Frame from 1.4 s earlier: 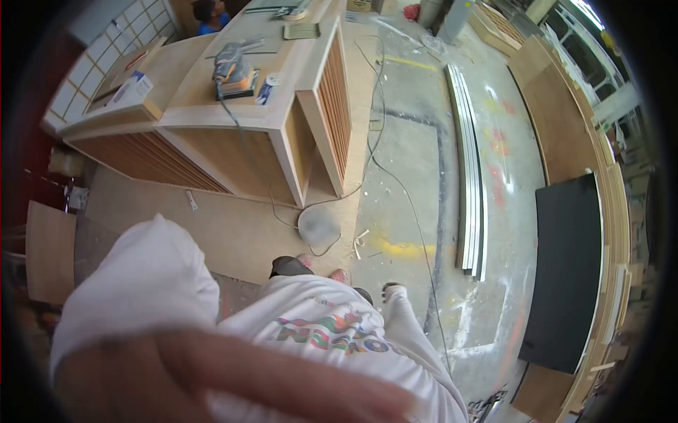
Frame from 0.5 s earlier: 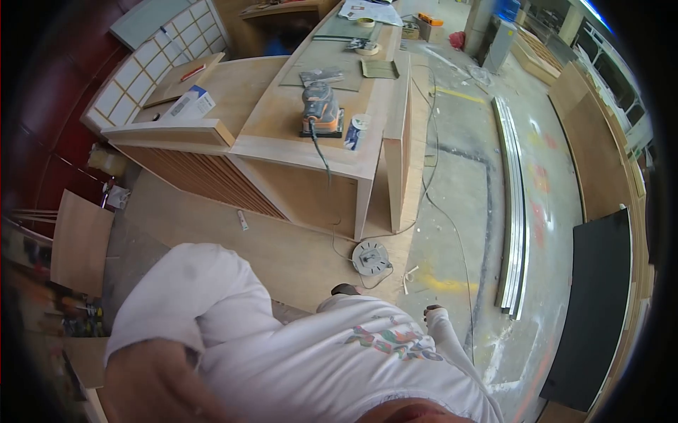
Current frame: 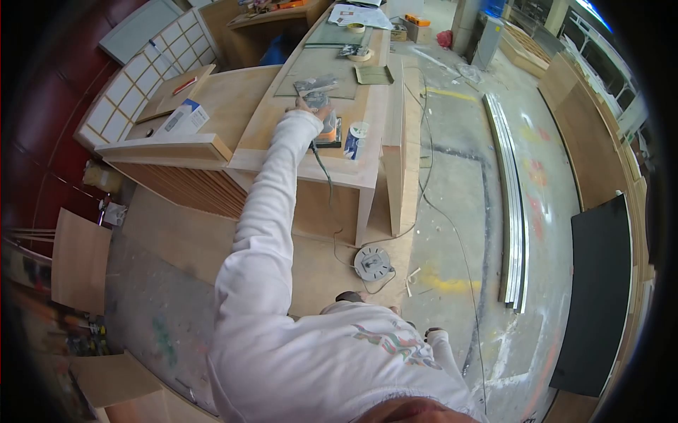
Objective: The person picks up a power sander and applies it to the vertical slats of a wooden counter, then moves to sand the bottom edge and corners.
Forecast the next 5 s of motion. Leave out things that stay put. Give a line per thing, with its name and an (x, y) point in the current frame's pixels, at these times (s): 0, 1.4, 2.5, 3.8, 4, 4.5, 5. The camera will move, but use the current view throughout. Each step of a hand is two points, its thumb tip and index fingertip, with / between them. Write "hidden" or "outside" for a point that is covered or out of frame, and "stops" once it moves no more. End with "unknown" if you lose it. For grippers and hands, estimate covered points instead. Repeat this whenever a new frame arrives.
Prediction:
grey and orange corded power sander: (323, 119) (450, 288) (594, 219) (568, 181) (569, 173) (554, 135) (517, 103)
left hand: (327, 110)/(295, 94) (444, 320)/(464, 286) (588, 211)/(599, 203) (608, 152)/(610, 155) (600, 135)/(602, 136) (569, 103)/(570, 106) (531, 86)/(531, 85)
right hand: (426, 326)/(426, 324) (455, 293)/(462, 288) (597, 225)/(592, 210) (577, 170)/(568, 165) (574, 163)/(565, 158) (551, 126)/(543, 124) (520, 97)/(511, 97)

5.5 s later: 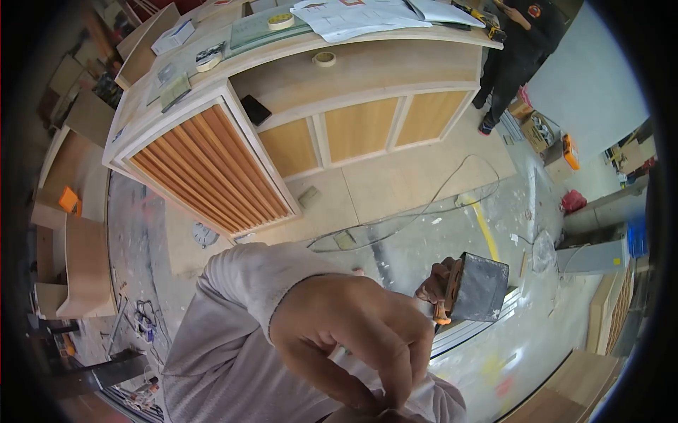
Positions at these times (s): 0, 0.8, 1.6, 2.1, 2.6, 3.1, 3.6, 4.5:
grey and orange corded power sander: (472, 289) (445, 276) (577, 303) (515, 255) (463, 365) outside (450, 325) (276, 217)
left hand: (363, 402)/(396, 400) (339, 275)/(359, 263) (304, 249)/(295, 247) (248, 262)/(243, 267) (221, 287)/(218, 290) (208, 259)/(210, 246) unknown
right hand: (457, 285)/(451, 262) (445, 281)/(443, 254) (555, 335)/(572, 291) (513, 283)/(515, 249) (441, 396)/(465, 375) outside/(494, 411) (399, 259)/(401, 231) (285, 248)/(287, 219)

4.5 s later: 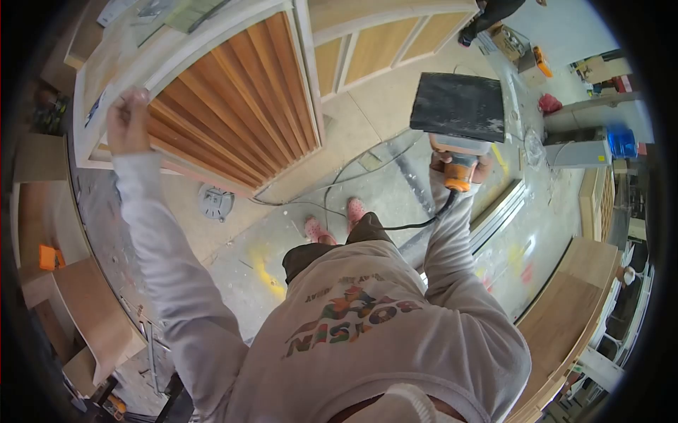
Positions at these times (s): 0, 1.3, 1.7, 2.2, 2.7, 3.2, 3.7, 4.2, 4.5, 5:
grey and orange corded power sander: (458, 125) (333, 68) (334, 66) (353, 69) (357, 47) (333, 55) (326, 38) (329, 52) (328, 39) (332, 45)
left hand: (138, 92)/(133, 87) (160, 47)/(153, 45) (160, 48)/(153, 45) (154, 48)/(146, 49) (206, 102)/(193, 92) (196, 124)/(191, 115) (193, 131)/(191, 119) stops
right hand: (489, 152)/(469, 125) (332, 85)/(355, 68) (334, 84)/(354, 67) (356, 78)/(376, 75) (365, 55)/(389, 37) (338, 56)/(354, 40) (331, 37)/(354, 17) (335, 54)/(355, 41) (330, 42)/(354, 23) (334, 48)/(357, 30)

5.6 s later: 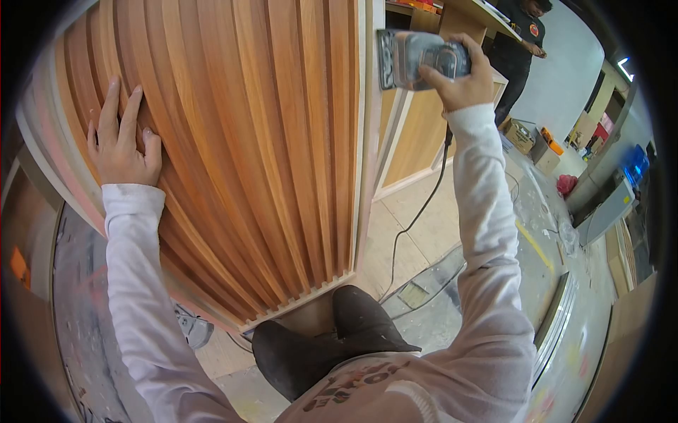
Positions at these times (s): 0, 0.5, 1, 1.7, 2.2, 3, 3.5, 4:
grey and orange corded power sander: (420, 60) (418, 50) (419, 52) (413, 8) (415, 36) (414, 66) (412, 44) (411, 105)
right hand: (424, 67)/(451, 36) (422, 54)/(450, 24) (424, 56)/(449, 24) outside (420, 34)/(454, 14) (417, 71)/(447, 44) (420, 50)/(450, 21) (415, 116)/(444, 87)

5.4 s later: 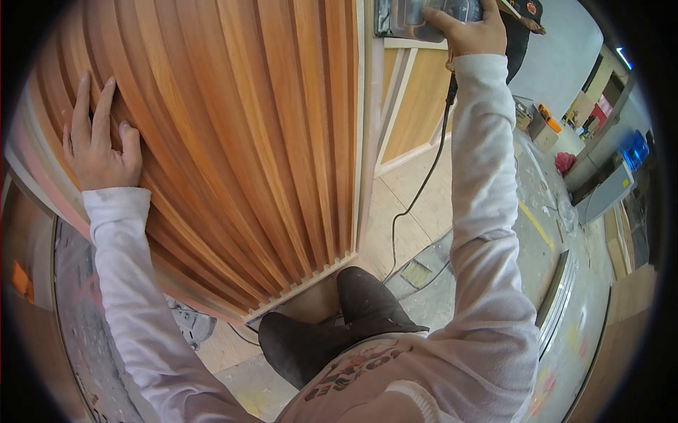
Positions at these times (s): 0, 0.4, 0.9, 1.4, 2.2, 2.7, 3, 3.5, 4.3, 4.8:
grey and orange corded power sander: (422, 16) (421, 42) (421, 35) (416, 79) (416, 76) (413, 37) (408, 23) (411, 21) (418, 18) (420, 30)
left hand: (115, 122)/(115, 71) (114, 123)/(114, 73) (113, 122)/(115, 69) (114, 119)/(116, 70) (114, 115)/(118, 66) (114, 119)/(117, 69) (113, 120)/(115, 70) (113, 118)/(107, 72) (209, 250)/(175, 271) (208, 248)/(176, 270)
right hand: (434, 9)/outside (427, 45)/(459, 16) (429, 43)/(460, 12) (421, 89)/(452, 61) (418, 86)/(449, 57) (433, 29)/(468, 1) outside unknown

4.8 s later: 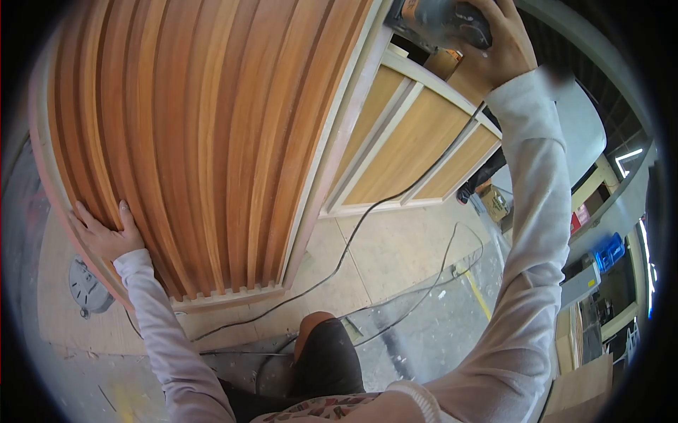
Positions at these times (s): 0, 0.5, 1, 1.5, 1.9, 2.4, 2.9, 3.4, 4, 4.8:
grey and orange corded power sander: (436, 22) (432, 44) (435, 142) (397, 230) (369, 211) (357, 188) (346, 207) (325, 249) (308, 265) (305, 284)
left hand: (119, 195)/(77, 196) (120, 194)/(76, 197) (120, 193)/(79, 204) (402, 286)/(390, 257) (372, 266)/(364, 244) (352, 245)/(353, 227) (341, 259)/(345, 254) (325, 289)/(308, 285) (315, 299)/(292, 293) (275, 338)/(275, 330)
right hand: (466, 38)/outside (456, 68)/(446, 24) (440, 163)/(472, 154) (409, 242)/(418, 232) (378, 228)/(411, 208) (359, 201)/(408, 187) (344, 218)/(393, 208) (334, 257)/(362, 257) (326, 276)/(344, 271) (312, 288)/(333, 289)

